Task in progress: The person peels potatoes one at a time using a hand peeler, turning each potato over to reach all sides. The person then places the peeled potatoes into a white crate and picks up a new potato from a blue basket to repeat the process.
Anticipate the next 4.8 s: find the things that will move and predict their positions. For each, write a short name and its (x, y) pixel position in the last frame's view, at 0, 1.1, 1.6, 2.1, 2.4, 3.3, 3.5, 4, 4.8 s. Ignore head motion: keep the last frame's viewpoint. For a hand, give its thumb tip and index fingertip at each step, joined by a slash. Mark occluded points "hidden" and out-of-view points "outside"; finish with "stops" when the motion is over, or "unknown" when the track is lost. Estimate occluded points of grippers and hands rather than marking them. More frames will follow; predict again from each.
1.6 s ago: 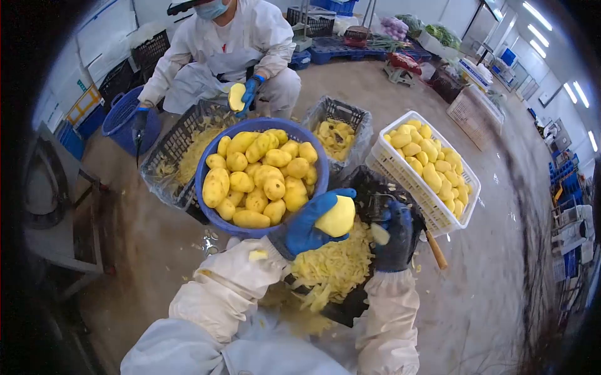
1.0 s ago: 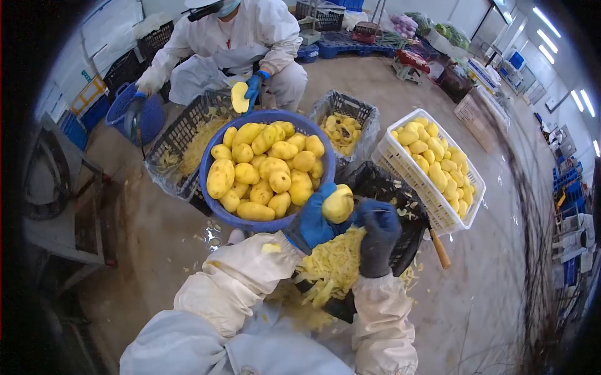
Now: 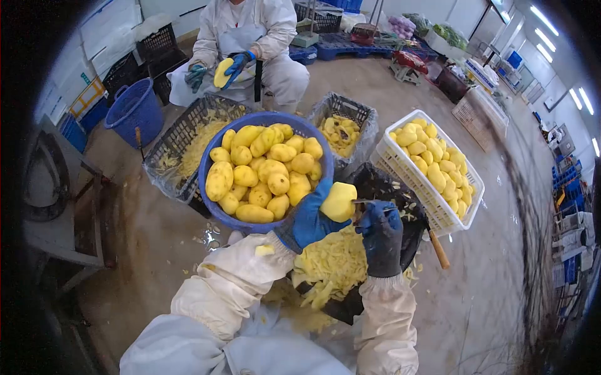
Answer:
metal hand peeler: (364, 206) (374, 207) (422, 234) (448, 241) (450, 236) (389, 212) (387, 210) (318, 223) (365, 204)
small round potato: (339, 202) (338, 214) (355, 238) (448, 181) hidden hidden hidden hidden hidden
large oval potato: (219, 181) (219, 181) (219, 181) (219, 181) (219, 181) (218, 160) (224, 157) (290, 189) (319, 233)
left hand: (327, 185)/(347, 187) (332, 197)/(346, 197) (354, 226)/(363, 230) (445, 197)/(442, 188) (409, 244)/(407, 242) (233, 176)/(218, 156) (222, 147)/(227, 144) (280, 162)/(303, 167) (318, 205)/(339, 207)
right hand: (369, 207)/(366, 208) (376, 208)/(372, 210) (433, 236)/(433, 231) (457, 247)/(454, 234) (452, 244)/(448, 231) (392, 217)/(389, 210) (392, 216)/(388, 209) (324, 222)/(326, 218) (374, 204)/(373, 205)

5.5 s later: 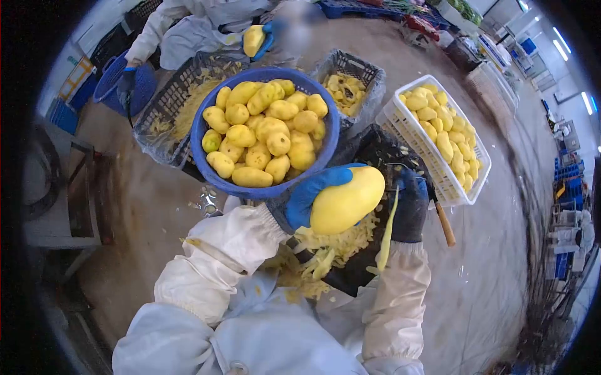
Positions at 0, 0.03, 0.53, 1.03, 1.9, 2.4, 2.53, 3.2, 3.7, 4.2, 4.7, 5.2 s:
metal hand peeler: (398, 176) (401, 176) (407, 172) (397, 174) (410, 176) (399, 184) (382, 201) (369, 187) (388, 179) (378, 181) (331, 197) (377, 175)
large oval potato: (347, 201) (348, 200) (345, 207) (344, 200) (354, 217) (363, 227) (362, 217) (359, 194) (349, 201) (342, 192) (336, 175) (337, 161)
left hand: (349, 176)/(370, 177) (349, 173)/(370, 174) (341, 175)/(370, 178) (340, 167)/(365, 178) (360, 191)/(374, 186) (365, 221)/(373, 171) (365, 214)/(372, 165) (367, 192)/(371, 172) (349, 176)/(368, 192) (331, 165)/(357, 173) (325, 158)/(349, 161) (323, 138)/(349, 140)
right hand: (409, 174)/(402, 175) (413, 175)/(406, 175) (398, 187)/(399, 182) (398, 177)/(396, 178) (415, 179)/(412, 174) (411, 180)/(406, 184) (410, 185)/(402, 192) (384, 181)/(380, 181) (393, 175)/(391, 178) (382, 178)/(380, 179) (342, 197)/(343, 196) (393, 175)/(391, 175)

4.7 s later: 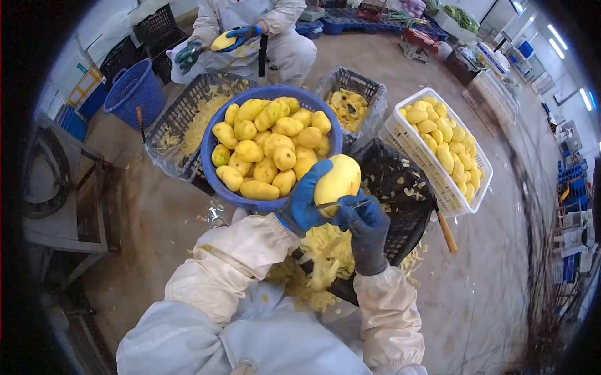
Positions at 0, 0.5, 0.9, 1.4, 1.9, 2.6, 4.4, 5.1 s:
metal hand peeler: (333, 206) (376, 185) (407, 185) (396, 185) (402, 192) (388, 202) (386, 193) (409, 185)
large oval potato: (337, 185) (338, 173) (360, 217) (348, 195) (349, 197) (355, 217) (339, 191) (349, 215)
left hand: (327, 169)/(349, 172) (325, 152)/(349, 154) (361, 196)/(378, 200) (343, 174)/(362, 176) (344, 174)/(364, 173) (363, 208)/(379, 191) (335, 172)/(353, 169) (354, 185)/(376, 196)
right hand: (343, 206)/(345, 204) (390, 184)/(390, 185) (417, 180)/(412, 183) (403, 183)/(401, 183) (406, 193)/(406, 193) (402, 191)/(396, 196) (389, 195)/(389, 195) (406, 189)/(403, 190)

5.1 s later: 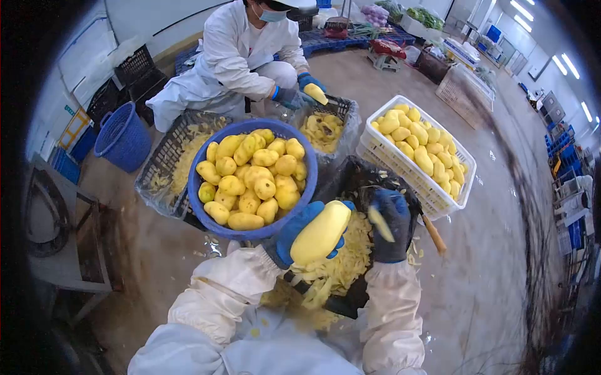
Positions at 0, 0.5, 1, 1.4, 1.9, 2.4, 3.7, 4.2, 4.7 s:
metal hand peeler: (376, 195) (325, 224) (360, 204) (352, 207) (342, 218) (362, 210) (399, 206) (456, 233) (478, 242)
large oval potato: (320, 232) (313, 215) (322, 222) (328, 234) (326, 228) (336, 226) (331, 238) (363, 238) (447, 177)
left hand: (321, 204)/(345, 212) (316, 210)/(329, 198) (317, 208)/(337, 211) (334, 227)/(352, 210) (333, 225)/(352, 211) (343, 252)/(346, 196) (318, 205)/(352, 220) (354, 217)/(368, 220) (432, 157)/(443, 164)
right hand: (373, 199)/(371, 201) (338, 215)/(337, 218) (371, 200)/(366, 206) (372, 203)/(370, 207) (375, 202)/(370, 204) (373, 206)/(371, 208) (416, 200)/(410, 202) (462, 237)/(459, 230) (486, 244)/(482, 239)

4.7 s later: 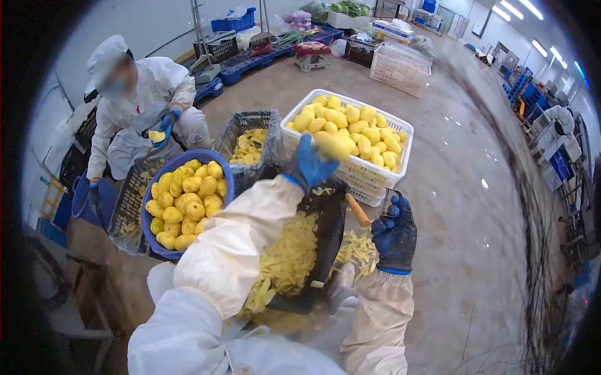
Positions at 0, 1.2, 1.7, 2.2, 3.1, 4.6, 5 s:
metal hand peeler: (391, 203) (357, 190) (317, 178) (343, 191) (378, 205) (334, 191) (305, 197)
large oval potato: (332, 146) hidden hidden (362, 125) stops
left hand: (313, 133)/(329, 136) (261, 325)/(264, 320) (254, 312)/(256, 304) (192, 258)/(188, 258) (216, 317)/(212, 317) (118, 295)/(112, 287) (190, 247)/(189, 236)
right hand: (403, 203)/(395, 198) (365, 199)/(359, 188) (317, 192)/(318, 171) (339, 192)/(339, 184) (376, 223)/(377, 204) (341, 196)/(337, 182) (319, 187)/(314, 182)

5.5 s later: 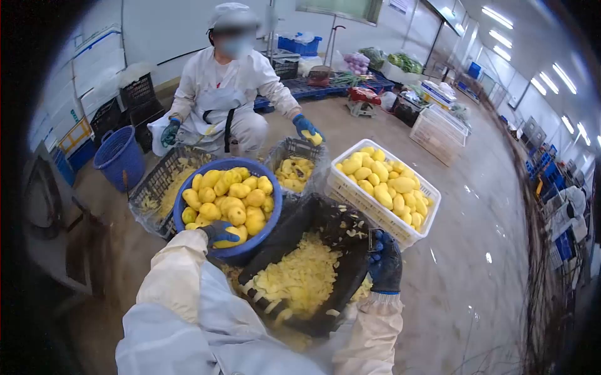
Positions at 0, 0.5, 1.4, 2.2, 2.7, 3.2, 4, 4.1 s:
metal hand peeler: (374, 241) (333, 234) (303, 217) (272, 241) (314, 228) (332, 222) (321, 220) (276, 240)
long tapered potato: (228, 237) (250, 204) (263, 240) (274, 224) (284, 244) (287, 239) (279, 238) (272, 225)
left hand: (238, 240)/(235, 230) (241, 187)/(258, 189) (261, 220)/(277, 228) (268, 209)/(281, 215) (285, 226)/(303, 236) (290, 220)/(308, 223) (277, 221)/(298, 229) (270, 213)/(288, 219)
right hand: (382, 240)/(380, 233) (338, 231)/(339, 229) (306, 215)/(307, 216) (276, 241)/(276, 240) (315, 229)/(318, 225) (329, 225)/(329, 222) (324, 225)/(323, 220) (290, 239)/(291, 236)

